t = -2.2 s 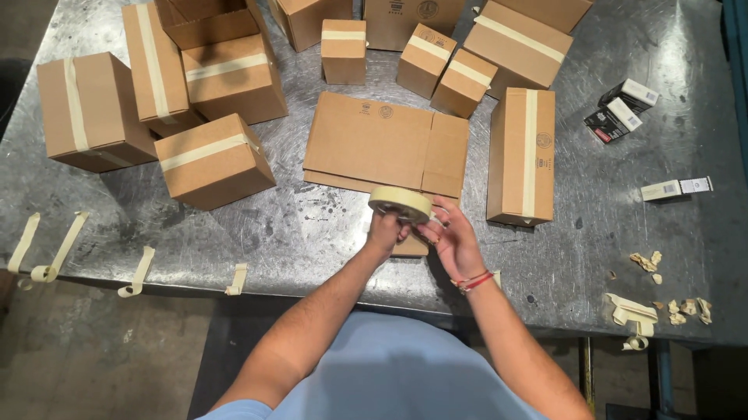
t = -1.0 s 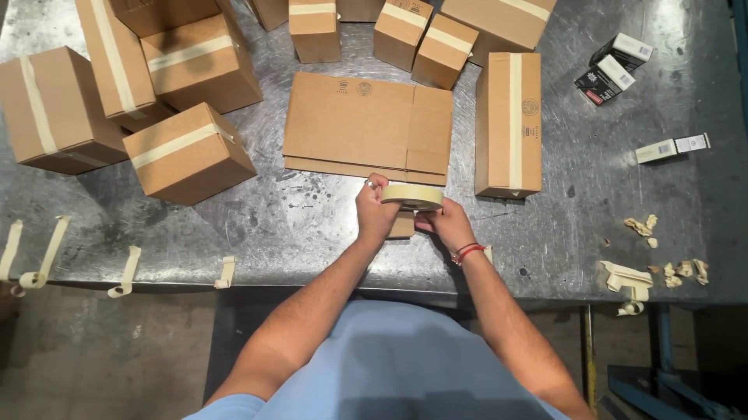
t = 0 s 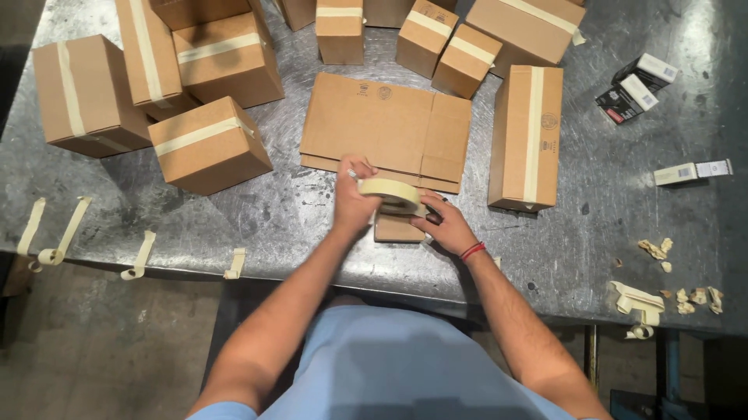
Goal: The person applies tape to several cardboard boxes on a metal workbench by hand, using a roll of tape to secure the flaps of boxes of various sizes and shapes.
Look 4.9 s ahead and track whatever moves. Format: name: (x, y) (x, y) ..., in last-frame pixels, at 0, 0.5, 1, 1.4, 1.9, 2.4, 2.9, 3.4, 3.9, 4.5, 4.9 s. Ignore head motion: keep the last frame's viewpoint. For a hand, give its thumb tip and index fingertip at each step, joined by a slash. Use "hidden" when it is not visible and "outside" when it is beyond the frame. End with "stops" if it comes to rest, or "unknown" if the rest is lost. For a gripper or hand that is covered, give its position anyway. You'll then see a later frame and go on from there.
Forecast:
roll of masking tape: (390, 196) (345, 205) (352, 208) (347, 211) (348, 231) (342, 218) (348, 212) (336, 206) (321, 205) (300, 210) (300, 210)
left hand: (385, 187)/(365, 178) (348, 202)/(350, 191) (368, 227)/(369, 193) (364, 224)/(359, 195) (364, 227)/(372, 209) (365, 211)/(369, 211) (371, 212)/(375, 221) (372, 207)/(368, 213) (354, 203)/(352, 202) (379, 212)/(365, 197) (373, 210)/(366, 201)
right hand: (407, 221)/(409, 199) (420, 208)/(411, 200) (404, 215)/(408, 200) (371, 214)/(379, 181) (371, 212)/(375, 211) (366, 213)/(372, 210) (367, 213)/(370, 213) (372, 212)/(373, 213) (368, 215)/(370, 218) (360, 243)/(371, 216) (356, 251)/(364, 191)

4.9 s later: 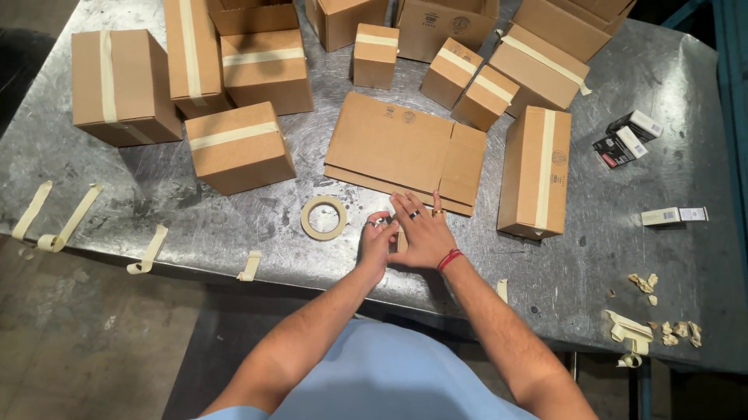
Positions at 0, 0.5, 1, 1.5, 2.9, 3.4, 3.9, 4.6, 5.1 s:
small cardboard box: (415, 237) (423, 233) (430, 229) (658, 140) (596, 162) stops
long cardboard box: (406, 148) (406, 148) (406, 148) (406, 148) (416, 144) (432, 198) (435, 221) (442, 216) (441, 221)
left hand: (397, 222)/(389, 214) (400, 221)/(391, 211) (429, 218)/(406, 210) (420, 199)/(426, 201) (365, 161)/(339, 128) (361, 189)/(339, 143) (366, 215)/(362, 191) (389, 217)/(358, 173) (385, 218)/(387, 194)
right hand: (379, 261)/(392, 203) (439, 245)/(452, 226) (448, 231)/(451, 216) (658, 146)/(639, 154) (470, 185)/(487, 174) (519, 212)/(520, 230) (500, 233)/(498, 231) (485, 230)/(537, 202) (478, 258)/(493, 234)

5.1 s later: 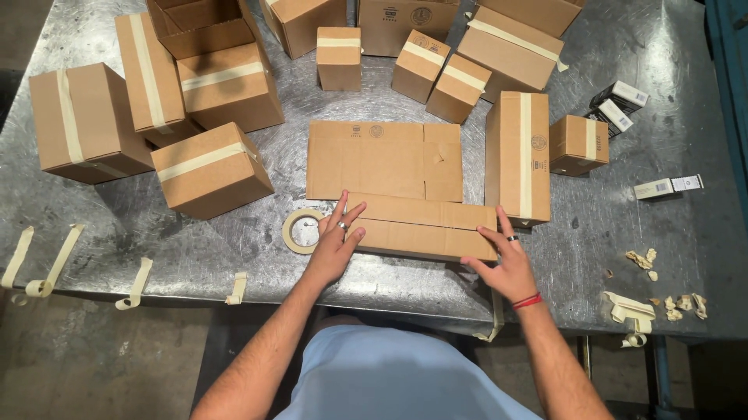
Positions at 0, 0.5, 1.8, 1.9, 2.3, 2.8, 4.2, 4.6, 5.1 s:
roll of masking tape: (305, 231) (305, 231) (451, 207) (462, 195) (435, 199) (441, 220) (406, 207) (290, 210) (290, 228)
long cardboard box: (421, 226) (413, 227) (394, 230) (394, 230) (394, 230) (394, 230) (395, 231) (388, 232) (386, 229)
left hand: (363, 230)/(363, 205) (351, 231)/(358, 206) (436, 196)/(445, 199) (448, 234)/(452, 173) (432, 200)/(428, 217) (457, 218)/(448, 210) (399, 201)/(386, 187) (298, 204)/(303, 204) (310, 252)/(304, 214)
right hand: (464, 259)/(477, 233) (457, 259)/(463, 227) (454, 226)/(462, 208) (459, 216)/(465, 197) (472, 216)/(460, 212) (470, 223)/(463, 221) (443, 244)/(449, 223) stops

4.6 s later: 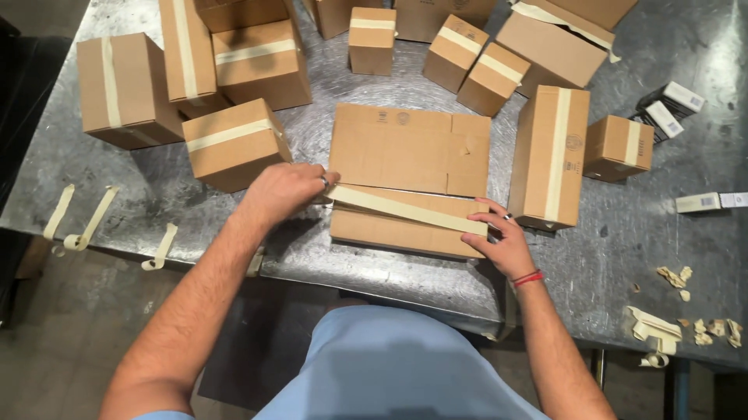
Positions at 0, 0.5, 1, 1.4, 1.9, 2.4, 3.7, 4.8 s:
roll of masking tape: (313, 190) (312, 208) (311, 208) (311, 209) (313, 212) (304, 222) (300, 205) (299, 220)
long cardboard box: (408, 222) (406, 218) (403, 219) (395, 219) (391, 216) (382, 217) (387, 246) (400, 243)
left hand: (321, 185)/(326, 185) (329, 234)/(326, 196) (327, 237)/(326, 198) (329, 237)/(329, 196) (330, 234)/(323, 200) (321, 217)/(328, 210) (326, 203)/(327, 202) (338, 207)/(332, 194)
right hand: (463, 239)/(471, 218) (465, 237)/(473, 218) (479, 221)/(470, 214) (437, 220)/(447, 190) (329, 209)/(332, 169) (318, 203)/(327, 198) (325, 199)/(335, 208) (331, 181)/(319, 168)

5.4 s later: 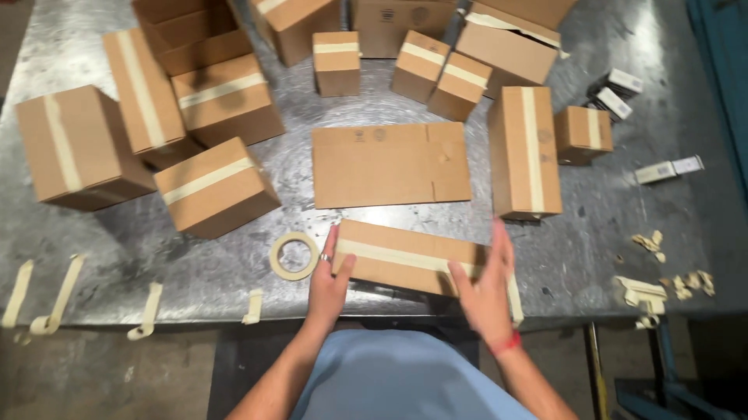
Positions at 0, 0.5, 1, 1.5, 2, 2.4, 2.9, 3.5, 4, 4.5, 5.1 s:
long cardboard box: (410, 259) (416, 253) (433, 242) (442, 225) (426, 231) (427, 233) (438, 232) (440, 235) (433, 231) stops
black and white grit cloth package: (669, 170) (669, 170) (669, 170) (669, 170) (669, 170) (681, 149) (426, 240) (425, 237) (425, 237) (425, 237) hidden
left hand: (347, 254)/(331, 227) (361, 260)/(340, 234) (365, 258)/(341, 236) (363, 231)/(354, 219) (361, 238)/(334, 235) (352, 242)/(337, 233) (368, 238)/(357, 228) (379, 267)/(353, 231) (388, 256)/(384, 244) (383, 240)/(354, 209) (382, 238)/(376, 223)
right hand: (449, 262)/(474, 225) (503, 264)/(495, 248) (524, 224)/(504, 235) (524, 217)/(508, 212) (670, 155)/(707, 140) (670, 157)/(679, 153) (435, 248)/(423, 229) (506, 226)/(508, 213) (471, 256)/(480, 235) (486, 231)/(514, 187) (458, 267)/(468, 232)

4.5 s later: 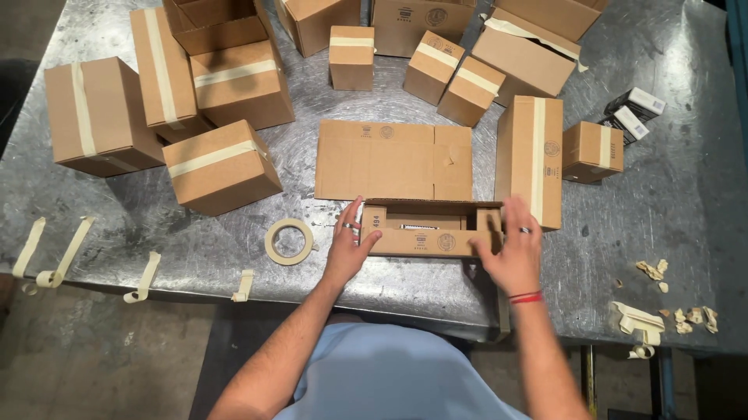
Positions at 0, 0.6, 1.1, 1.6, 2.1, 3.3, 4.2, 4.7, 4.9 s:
roll of masking tape: (289, 241) (289, 241) (289, 241) (349, 221) (460, 218) (456, 221) (475, 227) stops
long cardboard box: (430, 230) (428, 235) (415, 234) (407, 234) stops
left hand: (380, 234)/(356, 200) (379, 232)/(376, 216) (343, 233)/(318, 206) (347, 233)/(344, 223) (455, 188)/(449, 202) (461, 203)/(457, 216) (470, 223)/(461, 213) stops
right hand: (485, 236)/(518, 195) (453, 270)/(467, 236) (446, 265)/(455, 231) (437, 264)/(446, 231) (475, 237)/(480, 226) (498, 226)/(477, 213) (486, 235)/(480, 227) (473, 240)/(475, 230) (475, 245)/(485, 217)

